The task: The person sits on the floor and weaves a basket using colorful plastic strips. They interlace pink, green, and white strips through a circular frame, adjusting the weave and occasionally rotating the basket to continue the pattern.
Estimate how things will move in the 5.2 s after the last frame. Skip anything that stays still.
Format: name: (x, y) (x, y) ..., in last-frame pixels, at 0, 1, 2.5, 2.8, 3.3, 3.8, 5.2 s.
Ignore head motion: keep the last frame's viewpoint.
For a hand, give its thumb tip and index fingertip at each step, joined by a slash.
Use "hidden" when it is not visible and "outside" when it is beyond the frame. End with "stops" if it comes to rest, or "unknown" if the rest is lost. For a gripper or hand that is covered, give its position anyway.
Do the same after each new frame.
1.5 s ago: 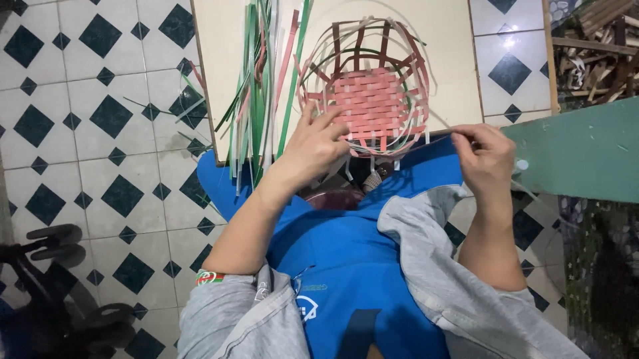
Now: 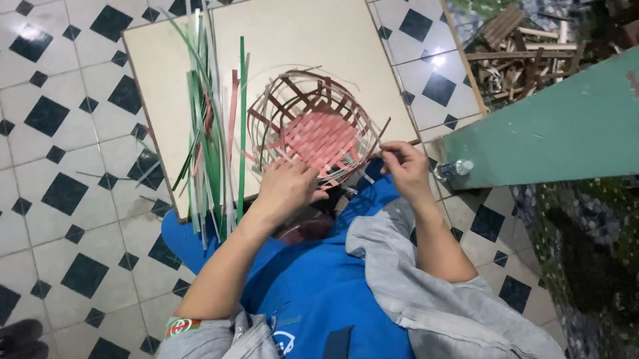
pink woven plastic basket: (313, 133) (309, 150) (316, 146) (316, 148) (315, 145) (310, 137) (314, 138)
thin plastic weaving strip: (394, 147) (352, 94) (370, 115) (361, 113) (375, 88) (390, 125) (368, 163)
left hand: (328, 195)/(312, 178) (320, 190)/(320, 169) (322, 184)/(328, 154) (321, 184)/(327, 154) (324, 185)/(328, 150) (318, 175)/(321, 143) (339, 152)/(340, 144)
right hand: (384, 152)/(382, 147) (364, 105)/(353, 93) (357, 113)/(358, 111) (362, 114)/(361, 111) (381, 91)/(378, 85) (397, 141)/(391, 129) (369, 164)/(368, 160)

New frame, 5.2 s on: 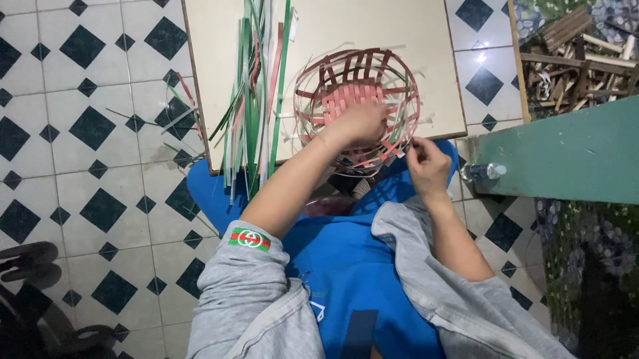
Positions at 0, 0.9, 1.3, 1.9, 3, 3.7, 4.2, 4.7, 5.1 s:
pink woven plastic basket: (357, 110) (360, 108) (359, 106) (358, 106) (369, 120) stops
thin plastic weaving strip: (411, 145) (405, 145) (411, 137) (408, 137) (427, 162) (427, 147) (417, 65) (402, 81) (412, 76)
left hand: (382, 128)/(382, 121) (409, 120)/(407, 108) (402, 110)/(401, 94) (403, 117)/(407, 109) (306, 117)/(311, 83) (341, 126)/(369, 95) (351, 140)/(368, 99) (358, 118)/(359, 113) (362, 120)/(361, 93)
right hand: (412, 146)/(412, 141) (393, 165)/(401, 143) (413, 146)/(416, 141) (407, 149)/(410, 133) (401, 70)/(381, 63) (402, 62)/(396, 60) (403, 50)/(398, 54) (367, 81)/(364, 88) (353, 120)/(349, 117)

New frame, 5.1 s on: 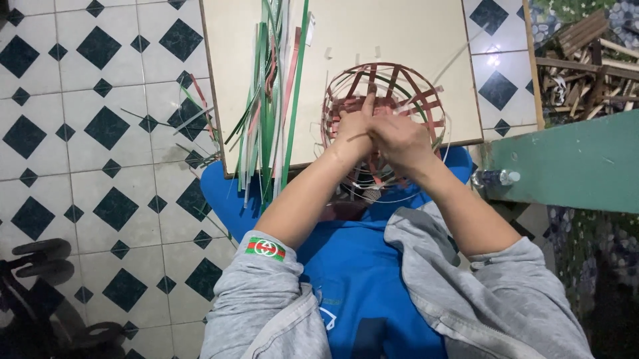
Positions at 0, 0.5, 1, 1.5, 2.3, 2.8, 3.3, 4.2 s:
thin plastic weaving strip: (431, 85) (430, 92) (432, 102) (438, 87) (431, 86) (432, 86) hidden hidden
left hand: (377, 128)/(377, 100) (375, 132)/(375, 122) (379, 123)/(371, 121) (379, 129)/(381, 114) (358, 132)/(381, 95) (355, 127)/(378, 91) (351, 132)/(374, 94) (347, 137)/(378, 84)
right hand: (370, 128)/(366, 126) (371, 99)/(372, 100) (386, 95)/(388, 95) (397, 97)/(398, 97) (403, 87)/(396, 85) (399, 81)/(391, 79) (376, 71)/(372, 57) (375, 77)/(369, 76)

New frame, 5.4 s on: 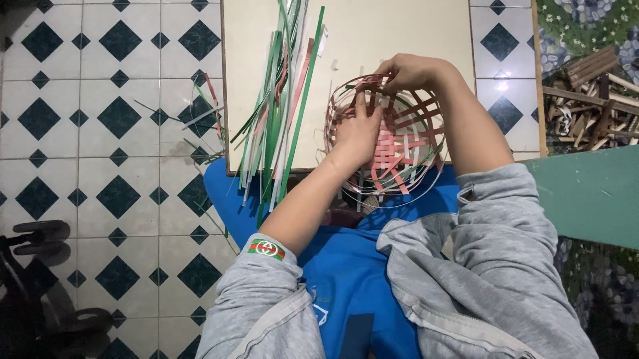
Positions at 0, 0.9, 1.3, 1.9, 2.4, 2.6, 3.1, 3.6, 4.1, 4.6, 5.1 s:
left hand: (357, 149)/(380, 105) (368, 180)/(386, 136) (363, 176)/(384, 134) (356, 144)/(371, 97) (352, 139)/(371, 100) (351, 146)/(371, 101) (348, 137)/(363, 116) (355, 139)/(365, 118) (356, 138)/(370, 107) (355, 135)/(359, 130) (353, 133)/(367, 105)
right hand: (386, 91)/(373, 91) (387, 93)/(366, 60) (389, 87)/(365, 65) (383, 96)/(368, 80) (389, 90)/(374, 89) (391, 91)/(375, 93) (386, 93)/(375, 94) (388, 90)/(378, 93) (386, 91)/(374, 94) (384, 92)/(375, 93) (370, 88)/(372, 89)

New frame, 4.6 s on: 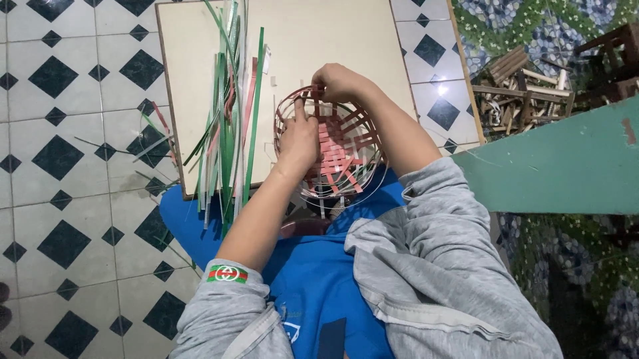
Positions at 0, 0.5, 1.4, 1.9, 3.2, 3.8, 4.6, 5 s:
left hand: (306, 142)/(309, 136) (305, 140)/(314, 112) (303, 144)/(307, 128) (305, 146)/(303, 128) (309, 154)/(301, 96) (318, 156)/(298, 106) (301, 144)/(300, 107) (309, 146)/(301, 116)
right hand: (328, 98)/(319, 100) (313, 96)/(315, 97) (319, 96)/(310, 96) (319, 96)/(311, 97) (316, 95)/(310, 96) (322, 99)/(311, 100) (306, 91)/(298, 84) (309, 110)/(309, 109)

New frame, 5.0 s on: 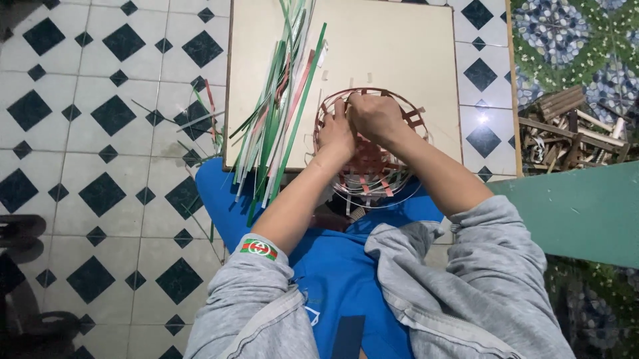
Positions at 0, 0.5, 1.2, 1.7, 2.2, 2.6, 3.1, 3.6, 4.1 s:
left hand: (349, 145)/(346, 115) (351, 138)/(351, 107) (358, 145)/(355, 137) (362, 179)/(361, 180) (367, 184)/(355, 163) (385, 184)/(363, 159) (371, 188)/(357, 168) (369, 187)/(360, 161) (381, 187)/(362, 162)
right hand: (357, 109)/(358, 108) (361, 107)/(360, 107) (356, 110)/(358, 99) (368, 97)/(368, 95) (378, 99)/(377, 96) (374, 104)/(377, 95) (350, 118)/(353, 108) (364, 118)/(371, 118) (370, 105)/(375, 106)

